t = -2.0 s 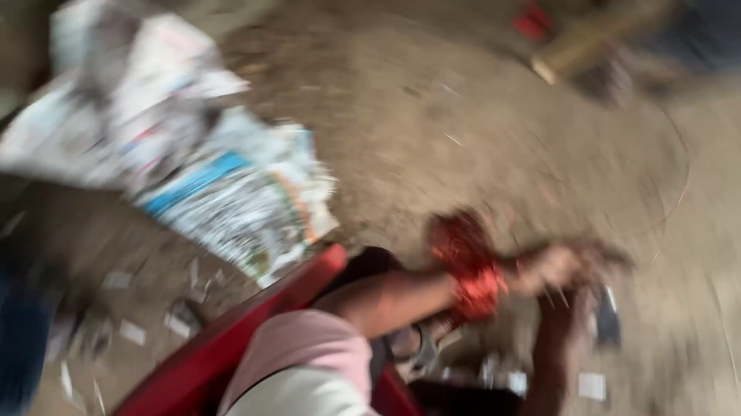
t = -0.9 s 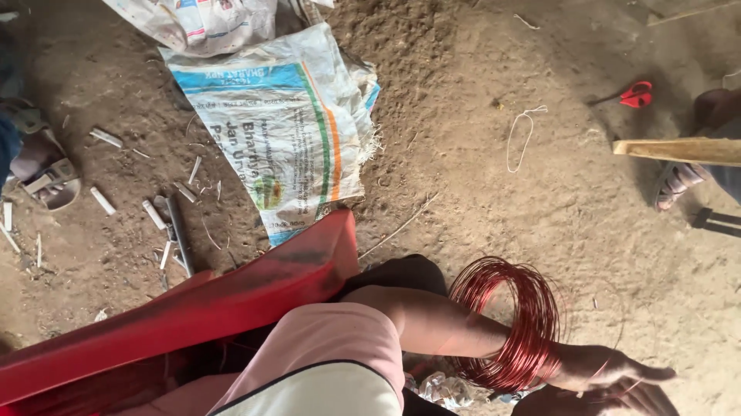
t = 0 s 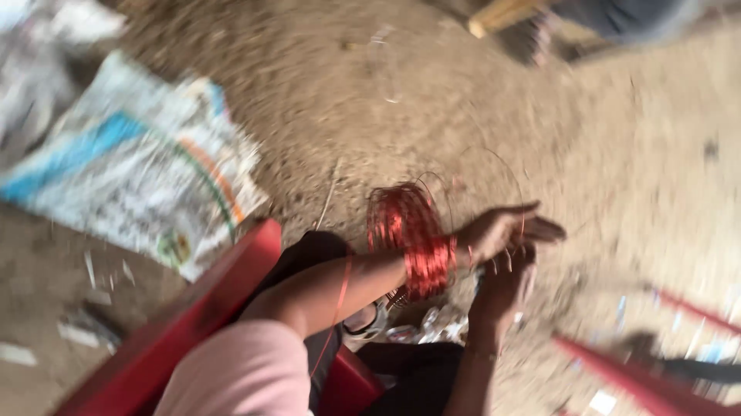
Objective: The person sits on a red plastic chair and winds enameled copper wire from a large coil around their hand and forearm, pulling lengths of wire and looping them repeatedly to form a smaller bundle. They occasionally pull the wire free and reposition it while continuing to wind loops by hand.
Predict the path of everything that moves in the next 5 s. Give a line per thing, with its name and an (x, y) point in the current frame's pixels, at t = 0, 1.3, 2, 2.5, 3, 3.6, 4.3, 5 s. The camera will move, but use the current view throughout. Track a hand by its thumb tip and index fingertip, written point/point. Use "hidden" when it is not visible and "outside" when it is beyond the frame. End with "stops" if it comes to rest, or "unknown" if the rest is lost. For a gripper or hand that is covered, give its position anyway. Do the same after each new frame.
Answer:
coil of enameled copper wire: (410, 240) (402, 256) (405, 255) (408, 254) (426, 255) (421, 251) (420, 247) (413, 250)
left hand: (541, 201)/(567, 232) (515, 207)/(541, 231) (516, 210)/(543, 240) (538, 213)/(556, 228) (559, 209)/(570, 217) (555, 233)/(568, 216) (546, 224)/(563, 210) (526, 222)/(536, 218)
right hand: (534, 265)/(527, 239) (511, 270)/(514, 245) (512, 273)/(520, 249) (535, 284)/(532, 252) (549, 273)/(533, 240) (552, 277)/(533, 245) (551, 271)/(533, 239) (537, 268)/(521, 241)

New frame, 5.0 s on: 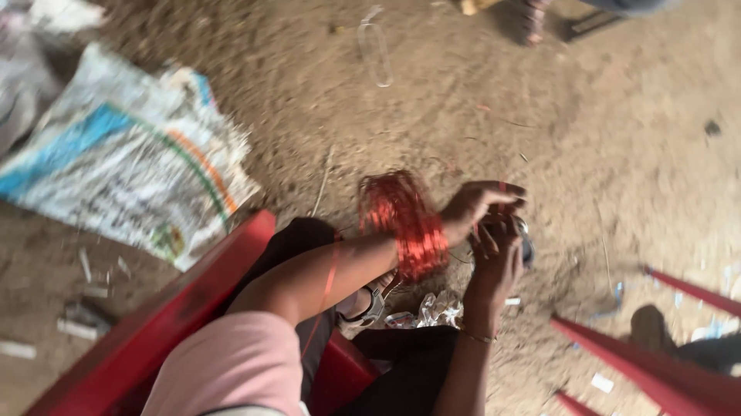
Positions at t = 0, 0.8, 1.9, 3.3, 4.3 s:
coil of enameled copper wire: (403, 225) (393, 238) stops
left hand: (514, 195)/(524, 190) (494, 217)/(507, 217) (482, 220)/(495, 222) (488, 217)/(499, 227) (485, 213)/(495, 225)
right hand: (524, 238)/(510, 213) (499, 240)/(494, 220) (478, 238)/(476, 223) (468, 239)/(472, 225) (465, 239)/(469, 225)

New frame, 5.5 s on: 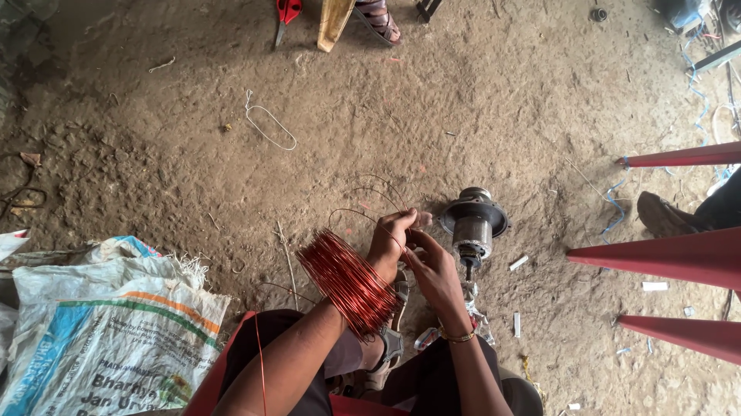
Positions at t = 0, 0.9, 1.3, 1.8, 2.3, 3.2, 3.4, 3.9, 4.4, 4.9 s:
coil of enameled copper wire: (348, 284) (350, 287) (348, 288) (349, 293) (330, 304) (330, 290) (332, 288) (330, 290) (322, 321) (329, 308)
left hand: (410, 211)/(426, 217) (413, 212)/(430, 217) (413, 212)/(429, 219) (413, 215)/(428, 220) (412, 234)/(428, 245) (415, 242)/(435, 254) (415, 244)/(436, 254) (410, 236)/(429, 247) (425, 250)/(444, 271) (407, 237)/(420, 251)
right hand: (404, 248)/(406, 231) (409, 244)/(408, 228) (408, 244)/(406, 229) (407, 249)/(406, 232) (404, 271)/(405, 259) (412, 289)/(417, 271) (412, 283)/(418, 269) (436, 251)/(436, 260) (459, 253)/(480, 241) (442, 230)/(437, 222)

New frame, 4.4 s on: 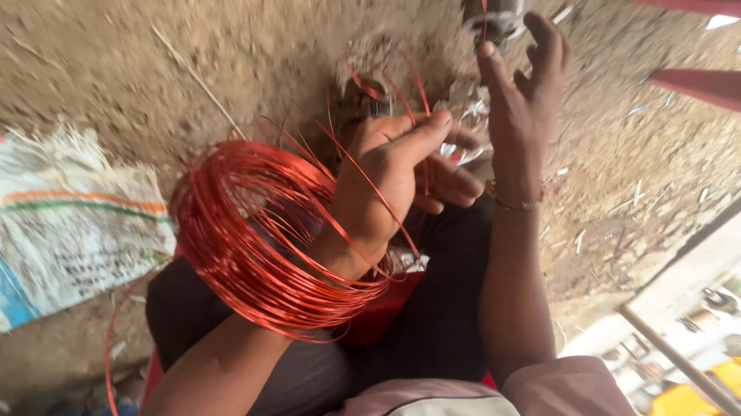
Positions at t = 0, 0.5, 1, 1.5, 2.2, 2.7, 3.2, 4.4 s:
coil of enameled copper wire: (278, 237) (283, 206) (299, 161) (309, 169) (305, 182) (294, 171) (295, 176) (306, 158)
left hand: (441, 108)/(475, 142) (396, 61)/(424, 82) (400, 4)/(408, 7) (412, 4)/(423, 7) (391, 8)/outside outside/(414, 4) outside/(425, 11) outside/(426, 11)
right hand: (490, 52)/(533, 19) (466, 12)/outside (424, 15)/outside (428, 0)/outside (431, 18)/(407, 15) (454, 5)/(417, 8) (468, 12)/outside outside

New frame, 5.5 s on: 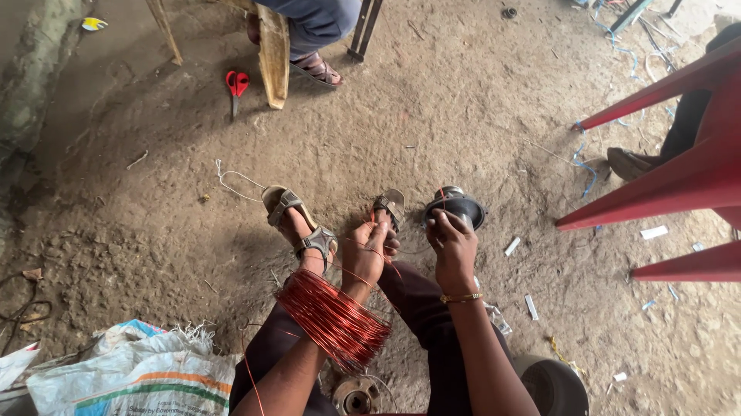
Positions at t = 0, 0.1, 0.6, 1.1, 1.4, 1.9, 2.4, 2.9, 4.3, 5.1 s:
coil of enameled copper wire: (332, 320) (332, 322) (330, 321) (314, 314) (308, 316) (305, 315) (319, 318) (321, 317) (314, 316) (310, 318)
left hand: (383, 219)/(393, 235) (382, 218)/(392, 235) (384, 218)/(394, 228) (365, 216)/(392, 209) (351, 218)/(410, 202) (344, 216)/(414, 212) (363, 212)/(431, 227) (383, 211)/(423, 255) (363, 203)/(408, 202) (374, 215)/(406, 221)
right hand: (443, 215)/(436, 210) (442, 214)/(435, 209) (422, 214)/(399, 217) (419, 219)/(404, 211) (430, 217)/(407, 214) (432, 221)/(410, 220) (427, 229)/(402, 228) (424, 217)/(404, 205) (418, 221)/(393, 217) (421, 224)/(395, 213)

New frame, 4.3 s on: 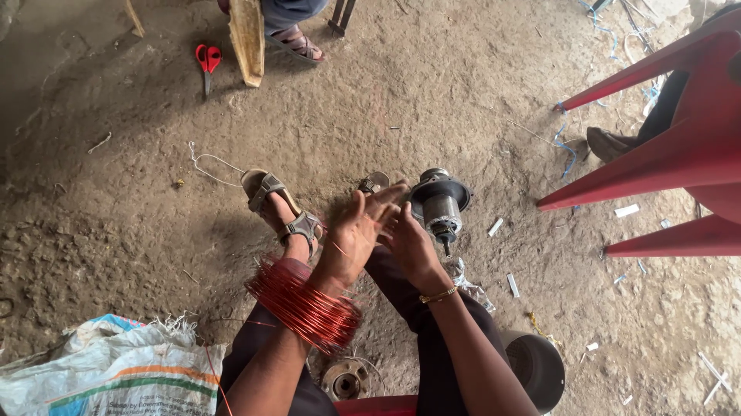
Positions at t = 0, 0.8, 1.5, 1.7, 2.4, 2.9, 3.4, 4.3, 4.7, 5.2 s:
left hand: (353, 190)/(399, 188) (366, 202)/(398, 208) (359, 191)/(383, 187) (341, 189)/(372, 179) (339, 187)/(398, 186) (337, 188)/(389, 180) (336, 187)/(387, 180) (347, 189)/(402, 196) (358, 193)/(393, 187) (350, 191)/(378, 179)
right hand: (407, 205)/(381, 202) (411, 209)/(383, 197) (411, 208)/(375, 201) (411, 214)/(371, 202) (411, 213)/(376, 206) (410, 212)/(375, 205) (408, 215)/(375, 206) (418, 219)/(374, 209) (415, 216)/(374, 215) (410, 218)/(372, 216)

